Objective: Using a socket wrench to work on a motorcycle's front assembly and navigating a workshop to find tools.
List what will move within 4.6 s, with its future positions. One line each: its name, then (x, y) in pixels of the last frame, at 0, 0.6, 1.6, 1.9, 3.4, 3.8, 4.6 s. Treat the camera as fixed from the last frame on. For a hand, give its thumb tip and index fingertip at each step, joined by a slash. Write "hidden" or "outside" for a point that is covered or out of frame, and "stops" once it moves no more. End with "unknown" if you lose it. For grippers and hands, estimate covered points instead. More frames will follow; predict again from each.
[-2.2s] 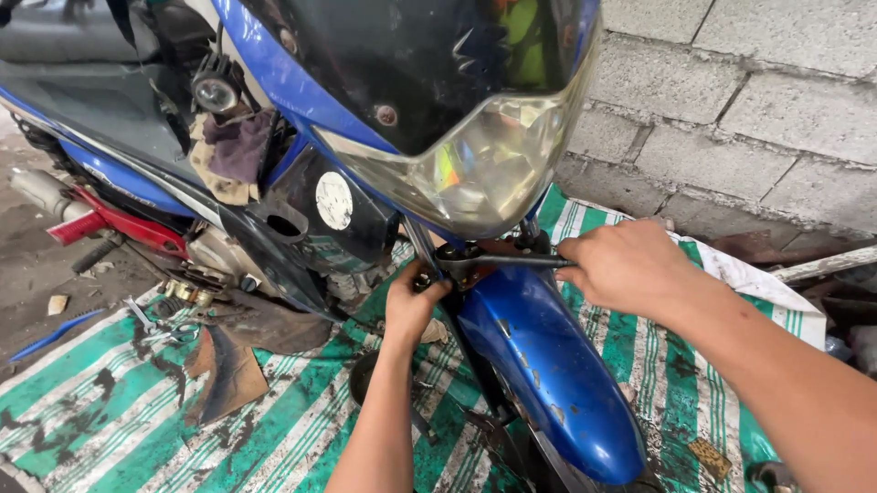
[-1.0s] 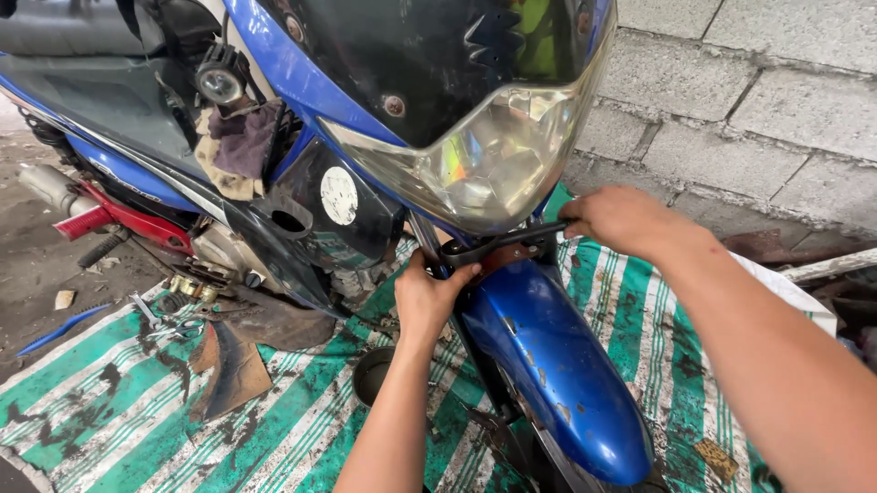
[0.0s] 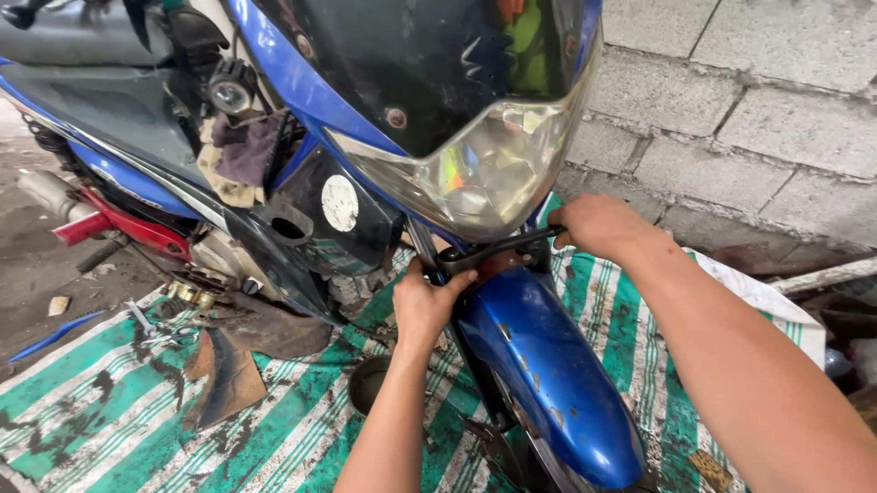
black ratchet socket wrench: (504, 244) (499, 288) (509, 268) (504, 287) (507, 244) (511, 283) (508, 248)
right hand: (556, 247)/(559, 234) (525, 327)/(541, 321) (560, 289)/(569, 273) (529, 307)/(546, 309) (555, 239)/(564, 227) (544, 327)/(562, 317) (565, 240)/(576, 234)

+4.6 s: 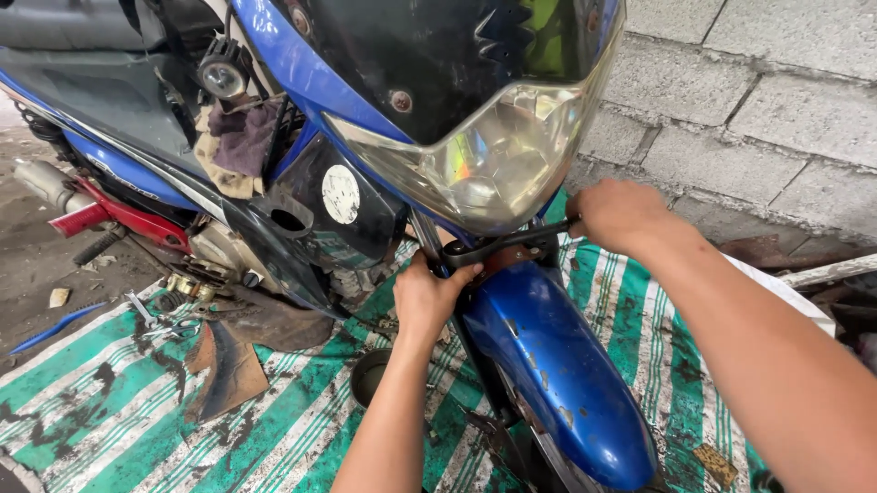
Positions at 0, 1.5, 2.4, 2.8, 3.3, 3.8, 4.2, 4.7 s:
black ratchet socket wrench: (514, 240) (513, 240) (514, 245) (513, 243) (495, 287) (505, 236) (509, 283) (520, 264)
right hand: (572, 232)/(585, 226) (566, 236)/(568, 226) (578, 252)/(587, 242) (568, 244)/(577, 239) (524, 321)/(530, 326) (556, 225)/(570, 222) (531, 313)/(549, 310) (566, 294)/(581, 274)

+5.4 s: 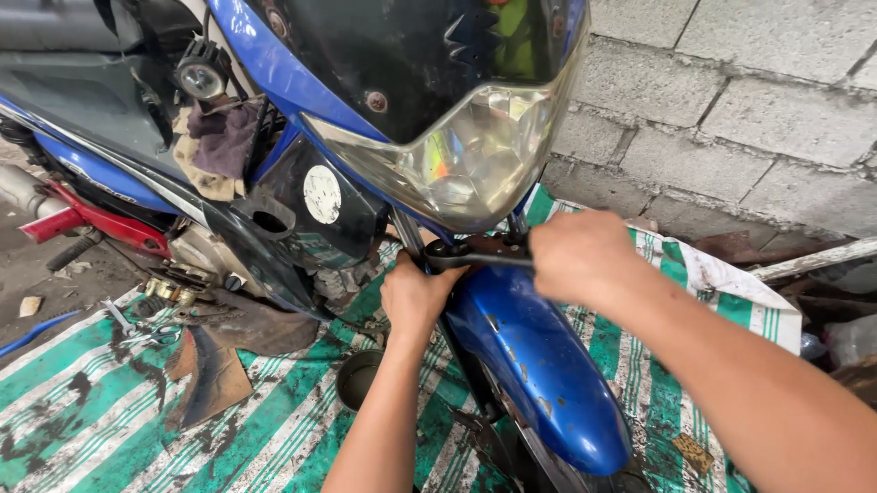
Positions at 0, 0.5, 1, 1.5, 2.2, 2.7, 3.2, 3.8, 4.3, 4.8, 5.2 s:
black ratchet socket wrench: (499, 260) (499, 258) (494, 237) (491, 287) (493, 238) (478, 290) (490, 232) (471, 309) (491, 236) (497, 272) (497, 273)
right hand: (545, 275)/(553, 272) (546, 280)/(562, 265) (539, 234)/(549, 228) (505, 325)/(528, 315) (542, 230)/(548, 227) (501, 325)/(513, 326) (541, 223)/(546, 220) (482, 339)/(496, 332) (542, 225)/(547, 218) (519, 303)/(539, 294) (531, 305)/(540, 294)

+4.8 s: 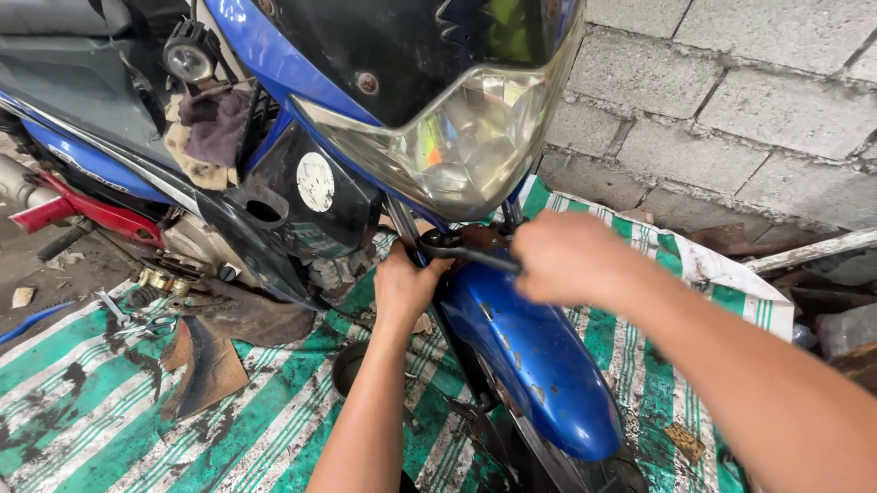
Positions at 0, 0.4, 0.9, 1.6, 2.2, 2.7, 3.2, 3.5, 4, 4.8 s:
black ratchet socket wrench: (491, 260) (491, 262) (482, 226) (493, 250) (491, 240) (491, 250) (490, 270) (490, 268) (493, 244) (482, 232)
left hand: (446, 253)/(415, 253) (448, 256)/(413, 253) (451, 255)/(413, 256) (450, 254)/(412, 256) (454, 257)/(412, 260) (454, 253)/(413, 256) (449, 251)/(414, 254) (444, 260)/(417, 250) (446, 248)/(420, 251) (388, 235)/(416, 256)
right hand: (512, 291)/(532, 282) (524, 293)/(534, 282) (531, 214)/(536, 211) (540, 270)/(551, 258) (535, 249)/(545, 241) (530, 266)/(543, 262) (511, 277)/(537, 295) (515, 281)/(534, 288) (532, 261)/(543, 254) (504, 243)/(511, 235)

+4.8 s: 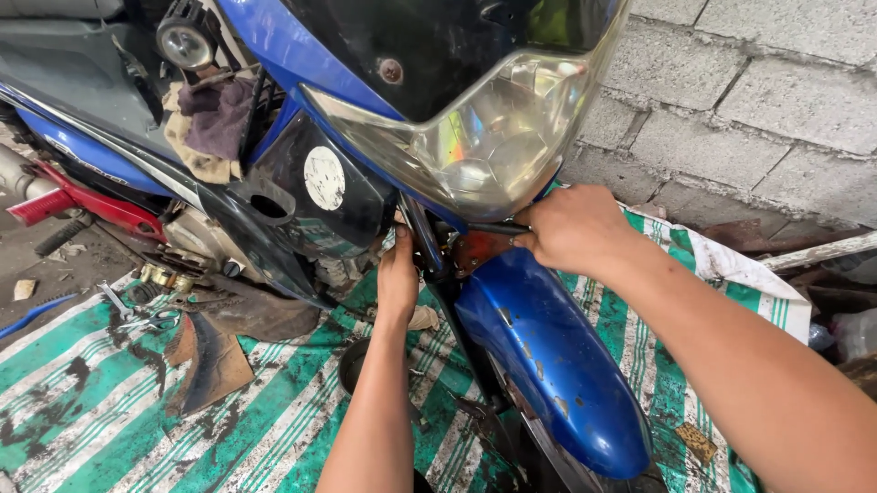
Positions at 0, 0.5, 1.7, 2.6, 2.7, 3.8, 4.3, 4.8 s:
black ratchet socket wrench: (496, 229) (514, 216) (508, 224) (477, 249) (479, 244) (508, 231) (502, 238) (529, 213)
left hand: (397, 231)/(425, 251) (409, 232)/(432, 259) (427, 244)/(429, 235) (439, 246)/(436, 242) stops
right hand: (520, 241)/(527, 232) (528, 226)/(552, 214) (554, 232)/(537, 214) (513, 296)/(507, 270) (508, 287)/(519, 279) (550, 248)/(562, 240) (550, 265)/(563, 255) (568, 213)/(574, 204)

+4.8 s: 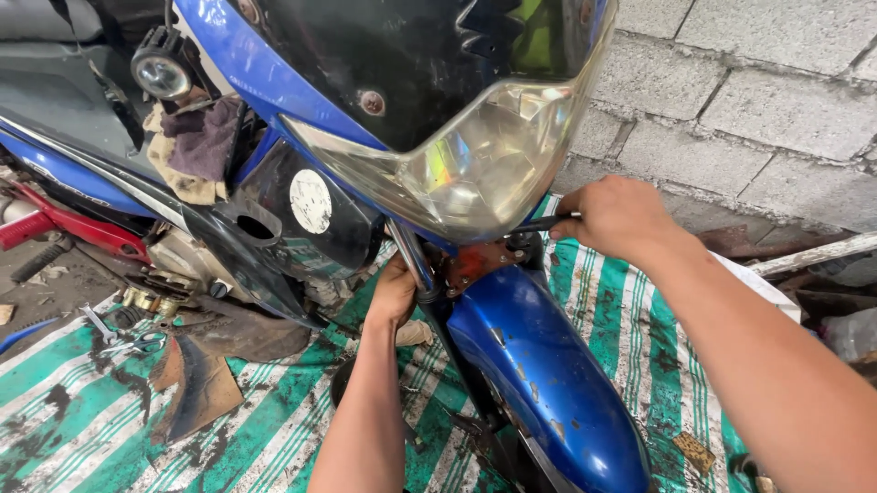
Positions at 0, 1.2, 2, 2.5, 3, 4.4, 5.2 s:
black ratchet socket wrench: (518, 229) (501, 244) (515, 231) (484, 260) (503, 238) (496, 277) (528, 223)
right hand: (557, 229)/(563, 219) (545, 254)/(556, 245) (560, 232)/(567, 225) (537, 291)/(554, 277) (552, 241)/(561, 237) (555, 316)/(530, 283) (588, 208)/(585, 208)

